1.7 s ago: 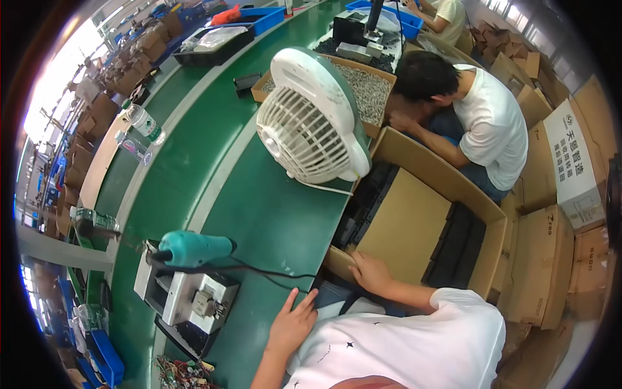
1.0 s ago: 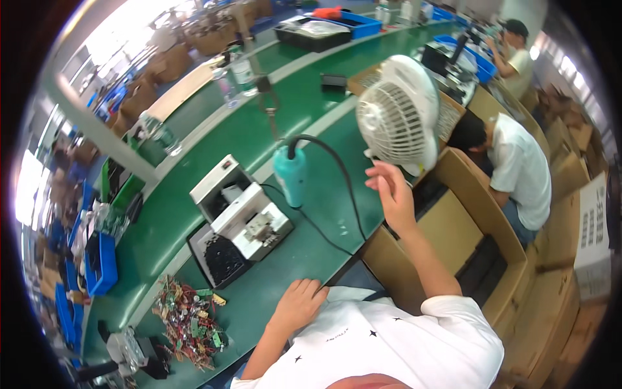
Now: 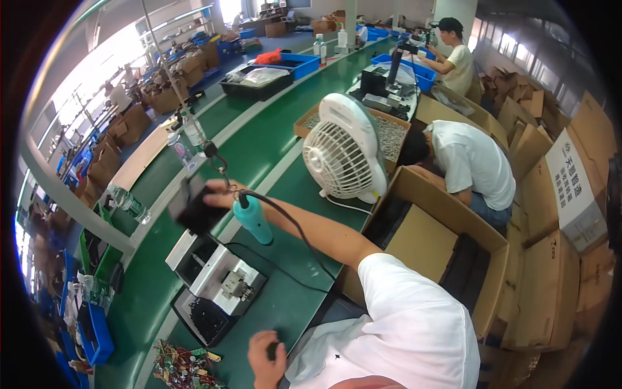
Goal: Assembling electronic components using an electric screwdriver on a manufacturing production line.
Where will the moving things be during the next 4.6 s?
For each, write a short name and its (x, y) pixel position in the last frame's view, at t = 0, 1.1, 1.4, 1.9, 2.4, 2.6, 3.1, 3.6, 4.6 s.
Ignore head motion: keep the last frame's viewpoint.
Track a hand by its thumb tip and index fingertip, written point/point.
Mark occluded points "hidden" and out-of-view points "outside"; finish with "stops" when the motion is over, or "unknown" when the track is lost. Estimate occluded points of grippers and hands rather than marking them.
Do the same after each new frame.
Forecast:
teal electric screwdriver: (253, 218) (253, 218) (253, 218) (275, 256) (233, 230) (225, 232) (218, 243) (232, 257) (250, 199)
black plastic housing: (196, 205) (209, 290) (203, 303) (256, 337) (250, 327) (246, 329) (241, 332) (236, 338) (169, 339)
left hand: (283, 347)/(276, 338) (206, 304)/(198, 294) (211, 316)/(208, 310) (242, 358)/(237, 350) (264, 330)/(264, 332) (264, 327)/(265, 331) (266, 327)/(266, 330) (266, 327)/(266, 333) (173, 346)/(153, 331)
right hand: (209, 203)/(205, 197) (233, 300)/(225, 284) (236, 307)/(224, 296) (294, 259)/(273, 237) (236, 254)/(201, 237) (230, 249)/(194, 238) (219, 258)/(196, 254) (247, 272)/(202, 272) (246, 220)/(247, 188)

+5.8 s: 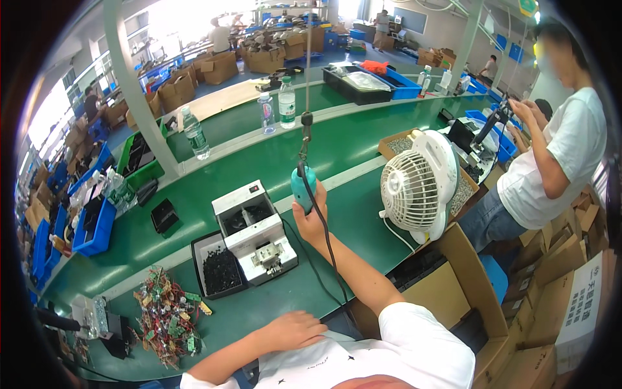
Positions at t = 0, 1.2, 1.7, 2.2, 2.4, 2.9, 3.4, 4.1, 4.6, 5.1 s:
teal electric screwdriver: (304, 189) (312, 189) (311, 190) (310, 190) (308, 191) (322, 217) stops
left hand: (321, 335)/(321, 328) (343, 341)/(346, 334) (341, 341)/(344, 335) (340, 343)/(343, 336) (340, 342)/(342, 335) (335, 330)/(335, 325) (301, 303)/(297, 298) (282, 319)/(283, 323) (271, 308)/(270, 307) (278, 307)/(277, 301)
right hand: (290, 205)/(309, 180) (298, 201)/(316, 181) (297, 201)/(315, 181) (296, 202)/(313, 180) (294, 203)/(312, 181) (338, 175)/(328, 173) (335, 174)/(331, 183) (337, 174)/(332, 177) (341, 171)/(336, 172) (343, 183)/(337, 187)

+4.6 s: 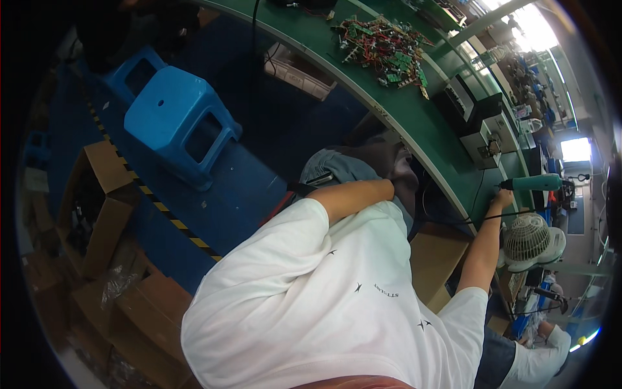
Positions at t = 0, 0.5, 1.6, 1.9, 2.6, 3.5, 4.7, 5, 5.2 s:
black plastic housing: (563, 234) (563, 234) (563, 234) (563, 234) (563, 234) (563, 234) (563, 234) (523, 164) (528, 153)
left hand: (413, 156)/(407, 156) (409, 163)/(408, 161) (405, 204)/(407, 209) (443, 214)/(444, 218) (421, 230)/(417, 226) (427, 218)/(422, 216) (414, 226)/(411, 217) (417, 225)/(414, 221) (435, 226)/(433, 228)
right hand: (506, 183)/(502, 180) (506, 188)/(500, 184) (503, 171)/(499, 168) (500, 173)/(497, 170) (507, 178)/(504, 175) (498, 161)/(495, 160) (498, 161)/(497, 160) (511, 171)/(521, 177) (511, 159)/(519, 165)

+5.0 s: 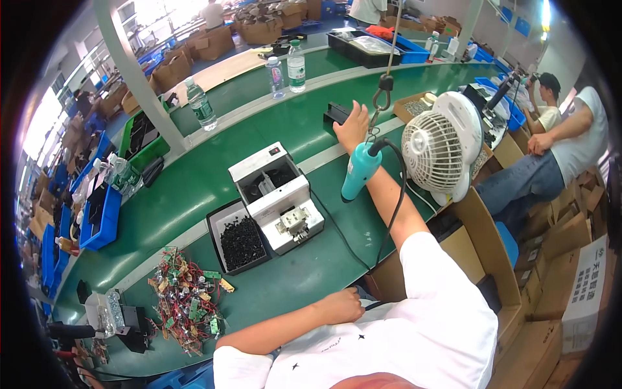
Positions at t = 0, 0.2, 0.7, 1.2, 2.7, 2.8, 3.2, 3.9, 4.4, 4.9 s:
teal electric screwdriver: (361, 170) (361, 170) (361, 170) (361, 170) (335, 194) (332, 197) (326, 223) (307, 141) (312, 144) (291, 144)
black plastic housing: (336, 118) (324, 106) (248, 182) (256, 303) (304, 269) (305, 268) (307, 271) (159, 211) (154, 253) (154, 253)
left hand: (355, 311)/(351, 310) (360, 313)/(361, 313) (286, 202)/(271, 151) (262, 310)/(251, 316) (309, 274)/(304, 282) (309, 274)/(304, 283) (322, 279)/(298, 278) (137, 220)/(130, 210) (148, 163)/(144, 151) (315, 268)/(328, 269)
right hand: (343, 119)/(355, 106) (329, 116)/(339, 101) (305, 140)/(275, 137) (363, 169)/(333, 142) (348, 212)/(282, 184) (342, 221)/(280, 190) (320, 277)/(270, 230) (303, 159)/(325, 127) (309, 162)/(332, 129) (296, 170)/(306, 154)

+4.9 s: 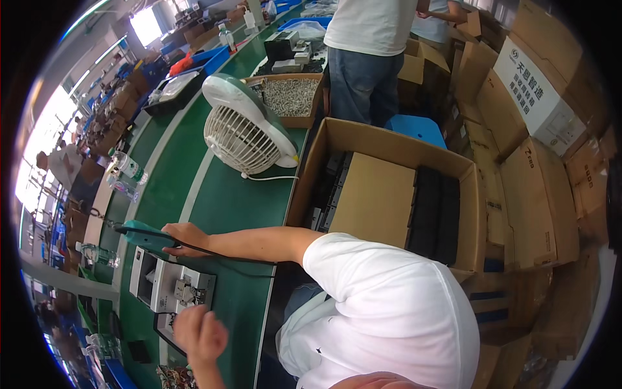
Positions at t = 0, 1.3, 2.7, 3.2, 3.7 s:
teal electric screwdriver: (148, 236) (156, 223) (163, 232) (170, 232) (170, 232)
left hand: (207, 316)/(209, 312) (271, 290)/(266, 300) (270, 288)/(265, 297) (270, 285)/(266, 295) (272, 285)/(268, 291)
right hand: (168, 249)/(165, 232) (170, 238)/(167, 222) (169, 252)/(158, 228) (179, 208)/(177, 209) (181, 233)/(185, 231)

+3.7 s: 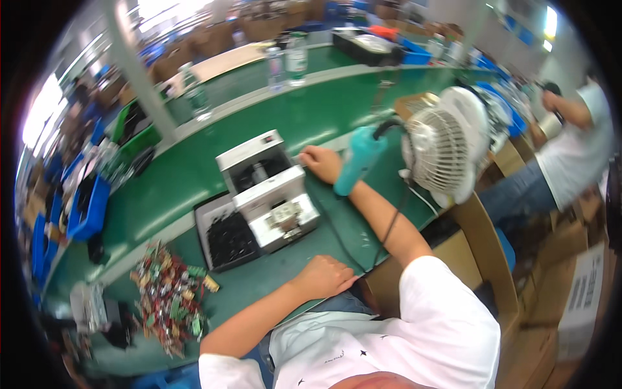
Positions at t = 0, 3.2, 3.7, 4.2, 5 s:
left hand: (352, 277)/(341, 277) (363, 268)/(351, 266) stops
right hand: (304, 157)/(305, 158) (321, 160)/(320, 151) stops

